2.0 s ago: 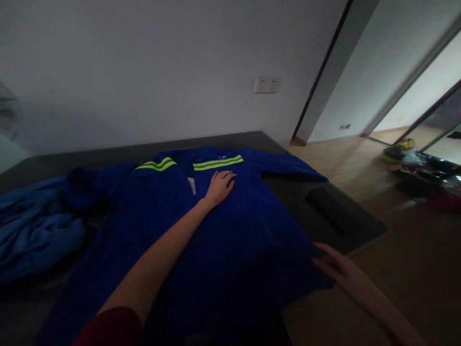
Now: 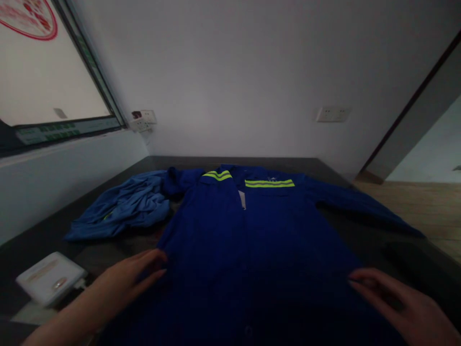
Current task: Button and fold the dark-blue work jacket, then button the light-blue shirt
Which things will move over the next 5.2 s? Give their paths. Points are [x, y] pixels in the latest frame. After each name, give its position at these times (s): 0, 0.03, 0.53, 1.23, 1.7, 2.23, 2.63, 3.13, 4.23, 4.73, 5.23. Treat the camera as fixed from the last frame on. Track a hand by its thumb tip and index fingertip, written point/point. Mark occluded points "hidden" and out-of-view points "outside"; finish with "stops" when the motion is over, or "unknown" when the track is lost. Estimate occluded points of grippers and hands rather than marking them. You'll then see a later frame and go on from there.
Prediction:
dark-blue work jacket with reflective stripes: [245, 240] [245, 240] [245, 240] [238, 218] [239, 219] [240, 220] [241, 221] [247, 230] stops
left hand: [160, 269]/[165, 264] [171, 267]/[175, 262] [247, 235]/[252, 232] [248, 238]/[248, 236] [245, 237]/[250, 233] [246, 236]/[251, 234] [250, 242]/[255, 240] [256, 269]/[269, 251] [263, 300]/[280, 277] [268, 319]/[286, 293] [259, 266]/[269, 254]
right hand: [357, 288]/[356, 282] [344, 279]/[343, 275] [248, 192]/[248, 193] [219, 172]/[221, 176] [237, 165]/[237, 161] [250, 175]/[247, 173] [250, 182]/[248, 181] [251, 171]/[250, 171] [306, 244]/[304, 230] [318, 257]/[313, 238] [247, 211]/[242, 204]

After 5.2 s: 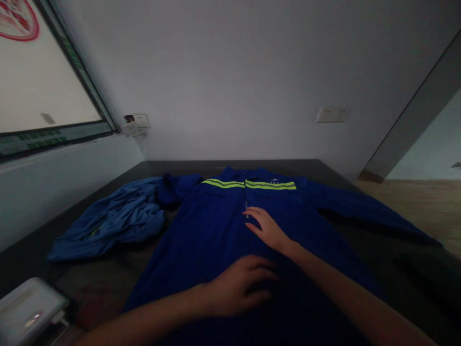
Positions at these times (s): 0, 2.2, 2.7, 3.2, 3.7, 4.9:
dark-blue work jacket with reflective stripes: [249, 247] [245, 237] stops
left hand: [265, 292]/[275, 275] [101, 173]/[100, 175] [85, 206]/[85, 200] unknown
right hand: [248, 222]/[243, 214] [231, 211]/[229, 204] [231, 211]/[229, 204] [231, 211]/[229, 204] [231, 212]/[230, 204] [246, 193]/[248, 191]

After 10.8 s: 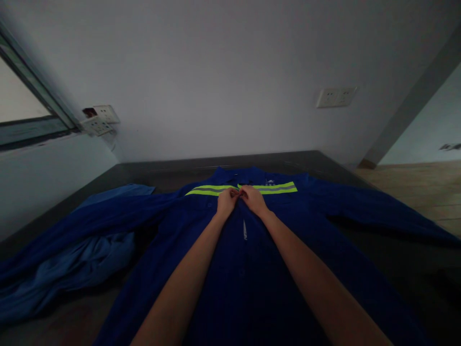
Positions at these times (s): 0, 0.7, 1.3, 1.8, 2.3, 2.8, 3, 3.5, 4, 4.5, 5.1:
left hand: [237, 197]/[238, 195] [235, 197]/[239, 193] [237, 196]/[238, 195] [236, 195]/[235, 196] [236, 198]/[236, 191] [236, 197]/[234, 189] [236, 196]/[234, 189] [240, 211]/[245, 208] [242, 236]/[235, 236] [243, 234]/[241, 235] [241, 227]/[241, 223]
right hand: [242, 196]/[239, 195] [242, 194]/[246, 195] [242, 193]/[246, 194] [243, 194]/[243, 194] [243, 195]/[239, 191] [242, 196]/[240, 189] [245, 196]/[242, 192] [253, 229]/[249, 225] [247, 232]/[251, 223] [251, 227]/[251, 228] [248, 229]/[247, 219]

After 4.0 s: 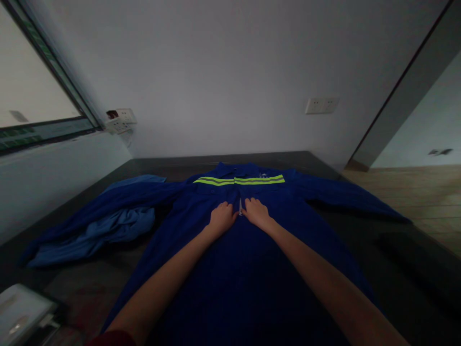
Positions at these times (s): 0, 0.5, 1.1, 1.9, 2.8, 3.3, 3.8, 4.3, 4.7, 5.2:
left hand: [238, 212]/[233, 213] [239, 211]/[238, 213] [238, 207]/[238, 204] [240, 205]/[239, 206] [239, 203]/[239, 205] stops
right hand: [242, 210]/[246, 205] [246, 206]/[246, 207] [243, 208]/[243, 201] [245, 201]/[241, 198] stops

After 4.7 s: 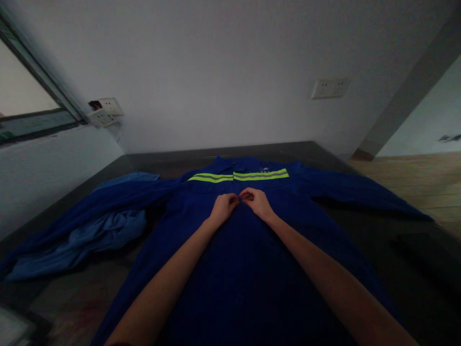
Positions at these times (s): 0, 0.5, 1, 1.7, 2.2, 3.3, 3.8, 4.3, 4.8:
left hand: [238, 202]/[240, 203] [238, 200]/[239, 204] [237, 198]/[238, 204] [238, 203]/[236, 207] [237, 202]/[237, 205] [236, 205]/[238, 197] [236, 199]/[237, 190] [232, 193]/[235, 188] [235, 224]/[237, 219]
right hand: [244, 201]/[239, 198] [243, 202]/[238, 199] [240, 202]/[240, 200] [241, 198]/[242, 200] [241, 197]/[242, 200] [245, 201]/[242, 194] [244, 195]/[242, 187] [246, 189]/[243, 186] [242, 225]/[249, 217]

